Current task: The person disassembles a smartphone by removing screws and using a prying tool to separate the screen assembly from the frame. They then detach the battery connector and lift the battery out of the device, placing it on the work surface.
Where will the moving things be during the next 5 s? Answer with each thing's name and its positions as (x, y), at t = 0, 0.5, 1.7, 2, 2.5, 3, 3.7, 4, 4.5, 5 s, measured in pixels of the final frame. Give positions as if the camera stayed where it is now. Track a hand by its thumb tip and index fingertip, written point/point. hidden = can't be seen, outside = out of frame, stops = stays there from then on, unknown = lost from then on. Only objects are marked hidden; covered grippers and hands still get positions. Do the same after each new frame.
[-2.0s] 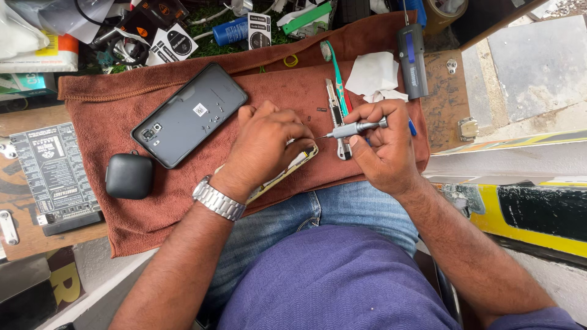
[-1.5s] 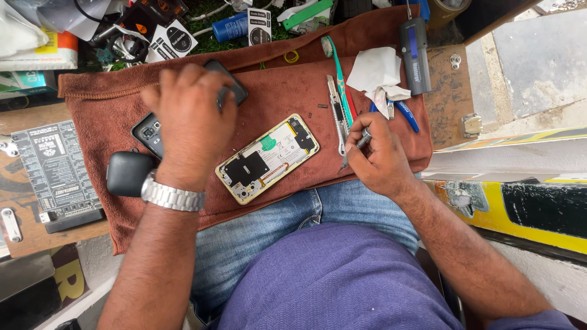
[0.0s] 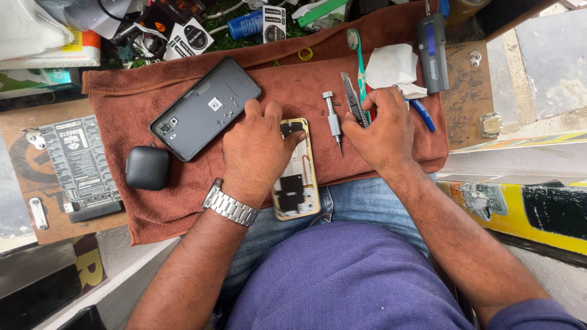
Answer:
silver utility knife: (355, 105) (329, 159) (318, 160) (318, 160) (319, 160) (318, 160) (318, 162) (319, 162) (318, 161) (322, 149)
left hand: (305, 137)/(274, 123) (289, 134)/(278, 125) (286, 134)/(276, 131) (287, 135)/(276, 131) (286, 135)/(275, 132) (286, 135)/(275, 133) (286, 136)/(275, 134) (286, 137)/(276, 133) (286, 135)/(275, 133) (293, 130)/(292, 121)
right hand: (351, 117)/(368, 111) (325, 161)/(323, 148) (307, 162)/(308, 142) (309, 160)/(309, 144) (310, 162)/(311, 144) (309, 164)/(310, 146) (310, 164)/(310, 148) (309, 162)/(310, 147) (309, 160)/(310, 147) (320, 150)/(323, 139)

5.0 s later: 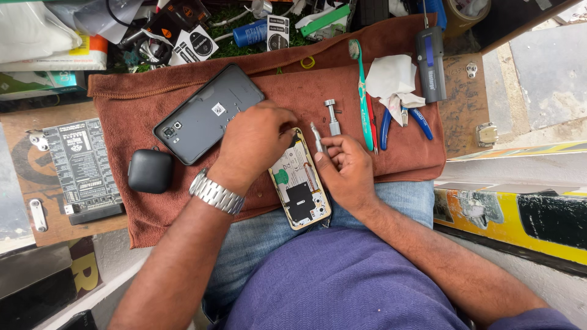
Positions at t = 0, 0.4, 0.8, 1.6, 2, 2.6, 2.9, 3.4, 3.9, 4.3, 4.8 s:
opened gold-framed smartphone: (297, 179) (297, 178) (297, 178) (298, 176) (297, 179) (302, 143) stops
silver utility knife: (321, 152) (327, 154) (327, 153) (346, 138) (343, 136) (304, 162) (290, 154) stops
left hand: (293, 134)/(292, 125) (292, 128)/(291, 126) (288, 128)/(283, 127) (235, 112)/(225, 129) (263, 173)/(296, 136) (286, 186)/(248, 128) (262, 166)/(247, 142) (264, 168)/(249, 143) (257, 147)/(253, 144) stops
right hand: (319, 154)/(322, 143) (324, 149)/(326, 137) (326, 149)/(327, 136) (335, 139)/(340, 124) (336, 138)/(340, 123) (308, 169)/(299, 157) (296, 163)/(283, 151) (293, 163)/(282, 148) (293, 161)/(284, 148) (293, 165)/(282, 147) (298, 161)/(286, 143)

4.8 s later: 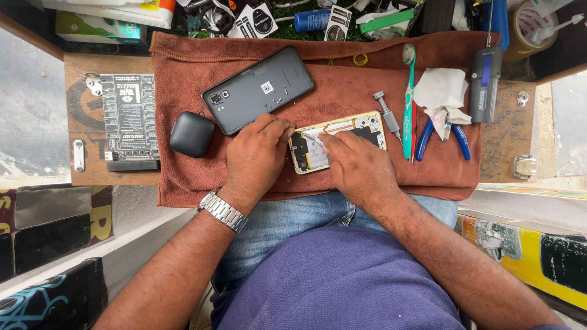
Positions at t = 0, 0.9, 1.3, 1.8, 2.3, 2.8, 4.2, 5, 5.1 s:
gray precision screwdriver: (388, 116) (388, 116) (388, 116) (388, 116) (388, 116) (388, 116) (388, 116) (335, 111) (325, 114)
silver utility knife: (326, 145) (322, 149) (320, 146) (319, 146) (319, 145) (319, 143) (399, 99) (400, 110) (400, 110)
left hand: (291, 131)/(289, 128) (288, 124)/(281, 124) (282, 132)/(285, 125) (285, 136)/(285, 131) (285, 140)/(280, 140) (285, 140)/(281, 138) (293, 134)/(289, 131) (287, 133)/(285, 128) (288, 132)/(284, 128)
right hand: (330, 156)/(322, 135) (324, 159)/(317, 142) (323, 159)/(315, 141) (324, 158)/(315, 142) (326, 160)/(313, 140) (327, 157)/(316, 134) (399, 111)/(394, 98) (324, 122)/(356, 78) (314, 126)/(338, 84)

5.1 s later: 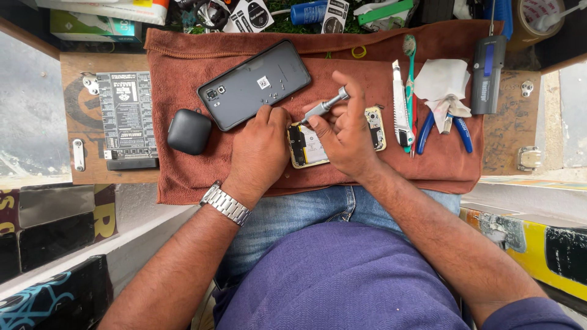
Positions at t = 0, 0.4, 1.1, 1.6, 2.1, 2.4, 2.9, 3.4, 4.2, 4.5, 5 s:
gray precision screwdriver: (323, 107) (300, 125) (298, 122) (296, 119) (320, 112) (313, 115) (305, 117) (296, 119) (314, 107) (321, 122) (317, 120)
left hand: (286, 127)/(283, 123) (284, 125)/(284, 116) (284, 124)/(285, 113) (285, 125)/(284, 119) (288, 122)/(285, 120) (287, 122)/(284, 119) (289, 121)/(285, 119) (288, 125)/(285, 120) (269, 105)/(262, 106) (255, 103)/(258, 84) (295, 124)/(290, 120)
right hand: (312, 120)/(336, 77) (303, 136)/(300, 114) (309, 127)/(277, 110) (320, 130)/(299, 107) (316, 116)/(330, 103) (313, 122)/(323, 109) (294, 132)/(292, 115) (306, 125)/(296, 110) (321, 113)/(334, 101) (320, 124)/(334, 116) (319, 122)/(331, 116)

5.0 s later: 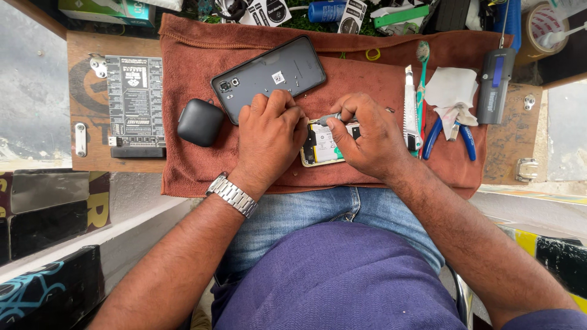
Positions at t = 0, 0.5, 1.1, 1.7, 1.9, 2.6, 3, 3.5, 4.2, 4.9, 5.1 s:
gray precision screwdriver: (330, 119) (316, 121) (317, 118) (319, 115) (317, 116) (343, 109) (358, 102) (387, 101) (393, 101) stops
left hand: (305, 122)/(300, 118) (300, 124)/(299, 120) (298, 156)/(293, 145) (272, 99)/(270, 94) (281, 117)/(283, 95) (301, 128)/(296, 117) (294, 118)/(286, 114) (312, 143)/(308, 137) (310, 147)/(306, 138) (295, 124)/(269, 130) (306, 135)/(286, 132)
right hand: (330, 122)/(344, 116) (311, 132)/(323, 116) (312, 122)/(308, 105) (313, 129)/(320, 105) (324, 130)/(316, 107) (355, 125)/(354, 99) (361, 108)/(378, 92) (395, 122)/(392, 115) (426, 140)/(425, 130) (373, 157)/(377, 156) (374, 162)/(381, 156)

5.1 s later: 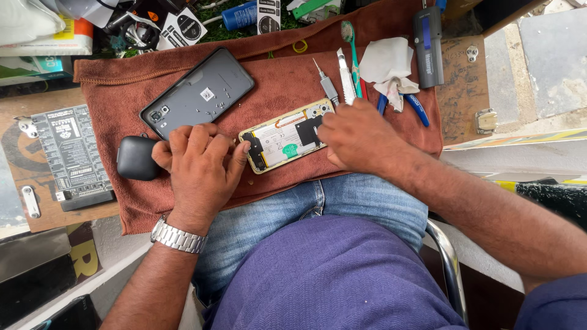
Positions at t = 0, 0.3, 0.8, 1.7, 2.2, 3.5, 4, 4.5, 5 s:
thin metal wire: hidden hidden (368, 131) (334, 128) (339, 136) (347, 147) (337, 138) hidden hidden
left hand: (248, 144)/(230, 146) (255, 147)/(240, 143) (295, 165)/(287, 146) (302, 122)/(303, 128) (293, 148)/(309, 127) (338, 154)/(332, 149) (330, 144)/(316, 155) (170, 231)/(150, 243) (173, 232)/(159, 203)
right hand: (333, 148)/(337, 141) (372, 136)/(378, 132) (373, 140)/(376, 135) (357, 135)/(356, 138) (356, 139)/(352, 142) (368, 150)/(367, 153) (348, 147)/(349, 147) (409, 74)/(420, 59) (357, 110)/(359, 97)

